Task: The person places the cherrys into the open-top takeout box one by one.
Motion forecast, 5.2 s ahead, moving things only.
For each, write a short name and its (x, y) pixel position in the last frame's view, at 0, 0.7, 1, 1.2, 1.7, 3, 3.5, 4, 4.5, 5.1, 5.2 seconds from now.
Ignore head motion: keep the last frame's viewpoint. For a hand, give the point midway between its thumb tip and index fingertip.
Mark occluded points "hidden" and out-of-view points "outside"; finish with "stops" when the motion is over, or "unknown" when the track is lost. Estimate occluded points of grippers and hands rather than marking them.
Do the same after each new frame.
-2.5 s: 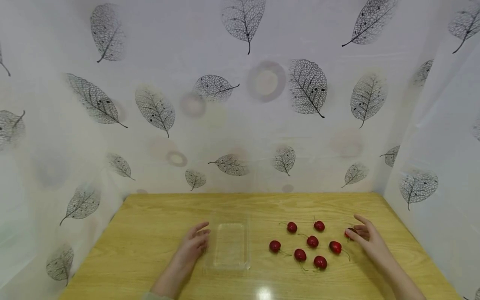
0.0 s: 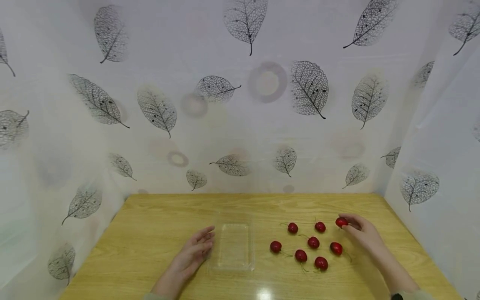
red cherry: (342, 222) (317, 215) (304, 213) (297, 213) (281, 215) (247, 229) (241, 239) (234, 250) stops
right hand: (342, 220) (316, 214) (303, 212) (296, 212) (280, 213) (245, 228) (240, 239) (233, 251) stops

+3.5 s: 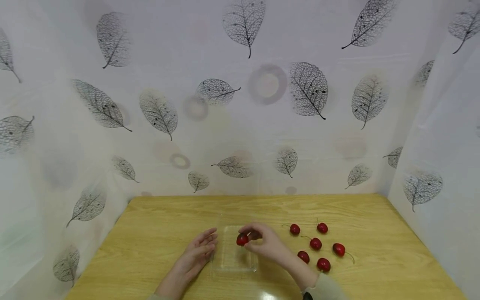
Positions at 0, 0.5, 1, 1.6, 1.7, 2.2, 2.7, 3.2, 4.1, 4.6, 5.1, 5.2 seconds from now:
red cherry: (242, 240) (236, 251) (234, 252) (235, 253) (237, 252) stops
right hand: (241, 240) (235, 252) (234, 253) (233, 253) (233, 253) (234, 245) (241, 235) (255, 228) (293, 219) (311, 219) (325, 222) (328, 224)

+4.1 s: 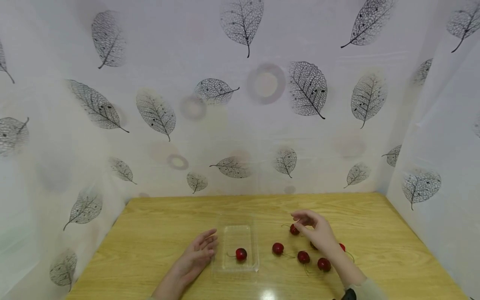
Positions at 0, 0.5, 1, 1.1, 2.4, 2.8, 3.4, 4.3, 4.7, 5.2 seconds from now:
red cherry: (342, 247) (342, 247) (342, 247) (342, 247) (342, 247) (339, 248) (338, 247) (338, 242) (332, 238) (319, 232)
right hand: (293, 219) (310, 219) (325, 222) (328, 223) (341, 241) (338, 245) (336, 247) (336, 242) (329, 238) (317, 233)

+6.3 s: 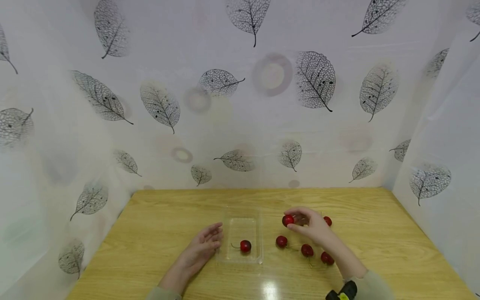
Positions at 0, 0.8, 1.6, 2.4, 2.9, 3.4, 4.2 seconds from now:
red cherry: (288, 221) (270, 222) (253, 227) (243, 232) (243, 234) (238, 239) (236, 242)
right hand: (286, 220) (268, 222) (251, 227) (241, 232) (240, 236) (236, 241) (236, 238)

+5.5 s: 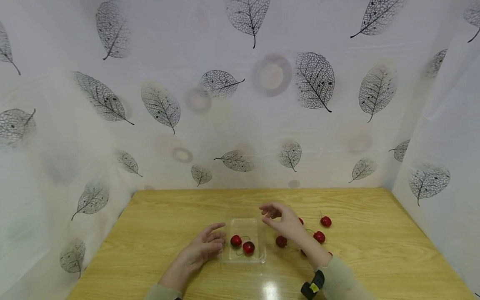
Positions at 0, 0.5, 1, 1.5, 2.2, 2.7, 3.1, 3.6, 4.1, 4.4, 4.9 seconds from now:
right hand: (261, 214) (276, 212) (290, 213) (306, 213) (320, 213) (326, 214) (328, 216) (327, 219) stops

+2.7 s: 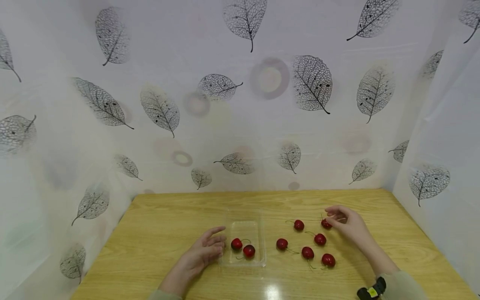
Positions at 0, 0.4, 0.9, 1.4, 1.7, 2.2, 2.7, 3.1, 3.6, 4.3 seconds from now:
red cherry: (326, 223) (326, 223) (326, 224) (327, 223) (327, 223) (327, 223) (327, 222) (327, 221) (322, 218) (307, 215)
right hand: (326, 216) (328, 218) (328, 221) (327, 223) (326, 224) (327, 224) (327, 223) (326, 222) (321, 219) (305, 215)

